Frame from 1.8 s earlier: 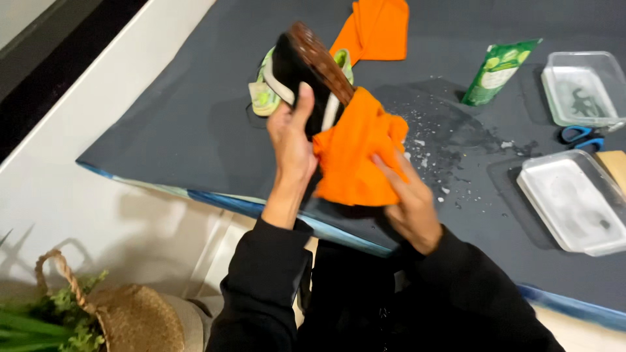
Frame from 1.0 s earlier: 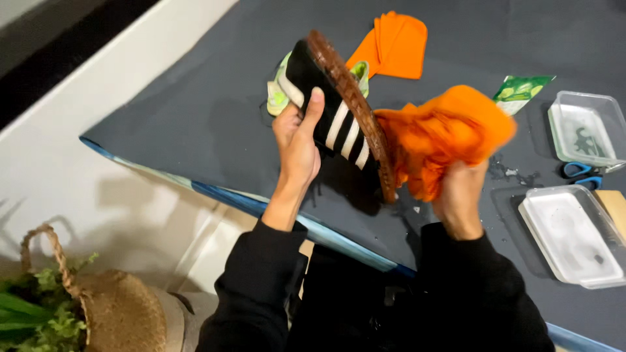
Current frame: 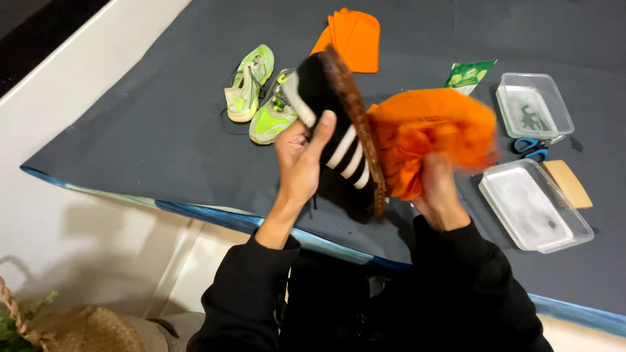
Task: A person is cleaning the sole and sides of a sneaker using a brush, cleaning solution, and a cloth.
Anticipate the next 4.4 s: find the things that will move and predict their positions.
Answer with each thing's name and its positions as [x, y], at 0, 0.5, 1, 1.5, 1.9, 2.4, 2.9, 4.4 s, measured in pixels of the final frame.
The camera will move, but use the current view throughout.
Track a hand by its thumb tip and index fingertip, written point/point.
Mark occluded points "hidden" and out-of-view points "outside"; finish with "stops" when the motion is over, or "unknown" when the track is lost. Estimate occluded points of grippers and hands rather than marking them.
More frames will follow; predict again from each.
black sneaker with white stripes and brown sole: [342, 132] [332, 121] [339, 149] [344, 149] [347, 139] [346, 143] [355, 137] [342, 120]
crumpled orange cloth: [428, 137] [364, 158] [454, 106] [425, 127] [396, 140] [487, 189] [440, 163] outside
left hand: [325, 118]/[324, 138] [329, 118]/[334, 127] [302, 109]/[309, 111] [306, 105]/[315, 98] [312, 95]/[321, 87] [312, 101]/[327, 90] [318, 92]/[326, 91] [309, 89]/[305, 94]
right hand: [419, 132]/[408, 123] [357, 149]/[365, 144] [408, 106]/[401, 106] [410, 130]/[411, 118] [384, 145]/[388, 131] [456, 201]/[453, 182] [405, 182]/[409, 164] outside

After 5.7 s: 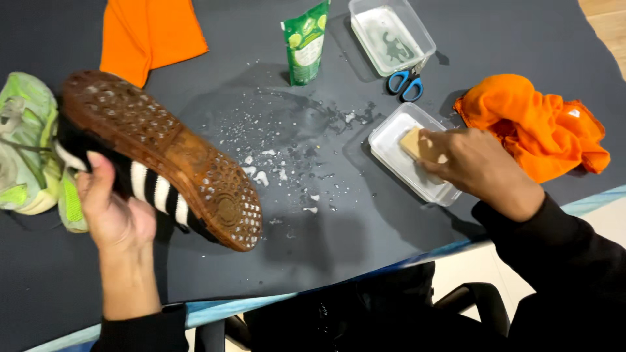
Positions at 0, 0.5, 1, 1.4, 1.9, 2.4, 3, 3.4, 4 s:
black sneaker with white stripes and brown sole: [164, 161] [175, 162] [179, 162] [179, 161] [189, 168] [190, 169] [192, 169] [190, 163] [190, 169]
wooden scrub brush: [423, 146] [428, 141] [420, 131] [280, 154] [258, 160] [251, 170] [261, 172] [300, 129] [389, 19]
left hand: [100, 155]/[92, 131] [119, 152]/[119, 127] [118, 149]/[125, 125] [115, 144]/[125, 123] [126, 138]/[139, 133] [131, 138]/[144, 136] [136, 137]/[145, 128] [129, 137]/[132, 127] [126, 131]/[138, 139]
right hand: [424, 161]/[424, 136] [444, 149]/[439, 115] [429, 137]/[428, 109] [300, 177]/[281, 139] [263, 186]/[252, 168] [263, 185]/[252, 167] [266, 183]/[257, 166] [312, 149]/[310, 121] [392, 32]/[398, 17]

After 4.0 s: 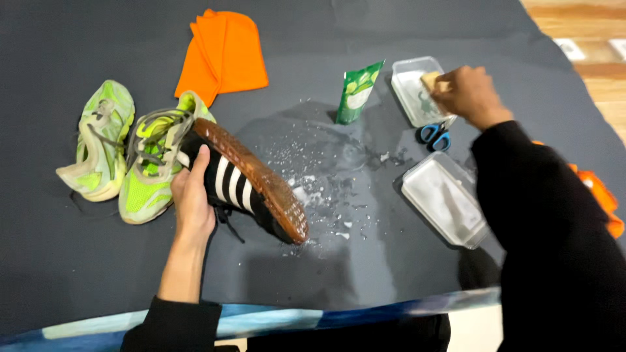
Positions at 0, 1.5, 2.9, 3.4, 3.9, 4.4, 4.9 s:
wooden scrub brush: [435, 83] [320, 190] [302, 205] [302, 210] [303, 191] [286, 172] [284, 162]
left hand: [205, 142]/[208, 151] [216, 161]/[222, 151] [215, 161]/[223, 160] [216, 160]/[223, 162] [218, 159]/[226, 154] [217, 157]/[223, 162] [217, 160]/[215, 170]
right hand: [432, 93]/[437, 82] [326, 202]/[313, 173] [306, 219]/[294, 205] [313, 222]/[301, 205] [308, 217]/[297, 198] [290, 195]/[278, 176] [284, 184]/[281, 179]

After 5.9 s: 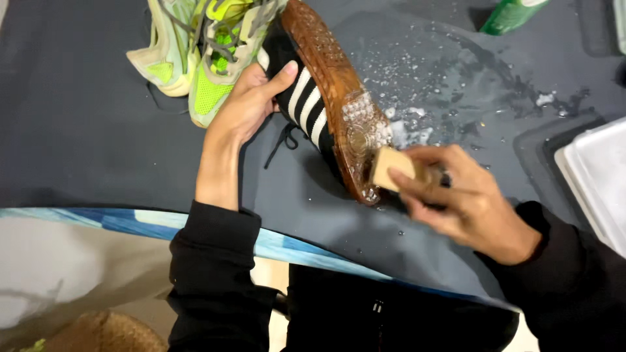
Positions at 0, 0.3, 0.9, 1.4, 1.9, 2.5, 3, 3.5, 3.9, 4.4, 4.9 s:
wooden scrub brush: [403, 171] [412, 150] [399, 163] [415, 138] [397, 154] [377, 116] [370, 132] [380, 105] [367, 126] [367, 108] [367, 100]
left hand: [296, 65]/[305, 75] [296, 66]/[309, 69] [297, 64]/[292, 71] [298, 65]/[308, 67] [299, 63]/[300, 79] [297, 62]/[302, 74] [302, 63]/[292, 74] [300, 61]/[274, 75] [298, 60]/[256, 77] [299, 61]/[312, 63] [300, 61]/[295, 60]
right hand: [413, 191]/[404, 165] [413, 191]/[403, 165] [411, 187]/[408, 170] [412, 176]/[407, 154] [398, 177]/[387, 158] [378, 153]/[370, 131] [379, 150]/[370, 128] [382, 138]/[371, 118] [379, 142]/[371, 122] [377, 133]/[370, 109] [376, 126]/[370, 100]

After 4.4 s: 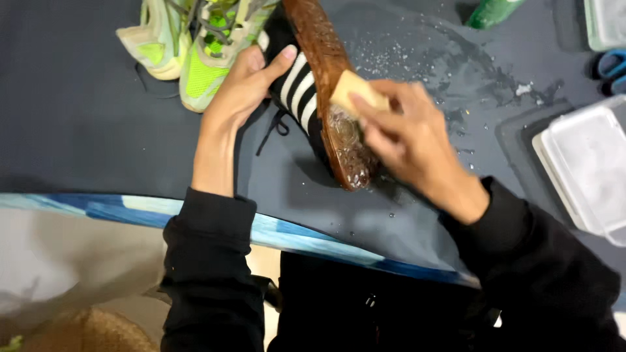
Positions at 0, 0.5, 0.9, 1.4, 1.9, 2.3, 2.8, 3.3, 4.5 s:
black sneaker with white stripes and brown sole: [317, 90] [316, 88] [316, 90] [313, 89] [313, 91] [316, 91] [265, 100] [289, 131] [281, 127]
wooden scrub brush: [360, 96] [360, 87] [358, 96] [355, 100] [357, 116] [388, 108] [413, 91] [425, 82] [383, 175]
left hand: [295, 48]/[306, 51] [296, 48]/[289, 48] [297, 48]/[299, 64] [295, 50]/[254, 69] [293, 49]/[249, 67] [290, 45]/[284, 56] [221, 46]/[235, 36] [238, 80]/[235, 61] [246, 84]/[234, 62]
right hand: [369, 120]/[363, 96] [368, 113]/[363, 87] [366, 117]/[357, 88] [367, 123]/[352, 98] [373, 130]/[362, 104] [394, 130]/[381, 108] [416, 105]/[408, 85] [426, 96]/[421, 74] [383, 203]/[375, 178]

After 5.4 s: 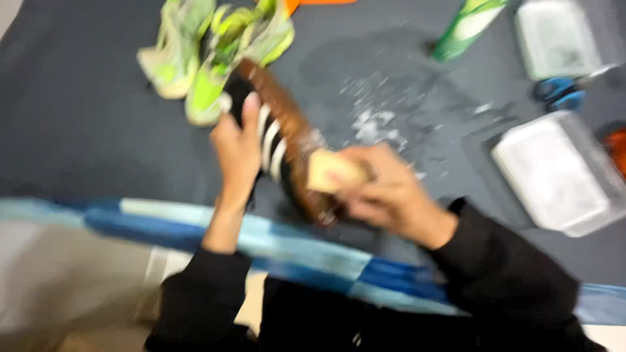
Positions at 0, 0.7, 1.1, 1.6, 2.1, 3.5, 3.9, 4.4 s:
black sneaker with white stripes and brown sole: [282, 142] [287, 147] [282, 144] [281, 142] [285, 140] [283, 143] [284, 140] [295, 118]
wooden scrub brush: [337, 172] [357, 167] [337, 176] [338, 173] [348, 168] [359, 171] [352, 207] [575, 153]
left hand: [247, 100]/[248, 104] [249, 99]/[248, 98] [249, 97]/[249, 95] [252, 101]/[244, 84] [254, 100]/[249, 82] [252, 101]/[242, 85] [255, 102]/[249, 83] [267, 66]/[280, 60]
right hand: [342, 194]/[331, 180] [354, 186]/[345, 173] [347, 192]/[337, 178] [345, 195]/[330, 173] [350, 189]/[340, 168] [359, 195]/[348, 176] [356, 230]/[347, 214] [600, 173]/[593, 182]

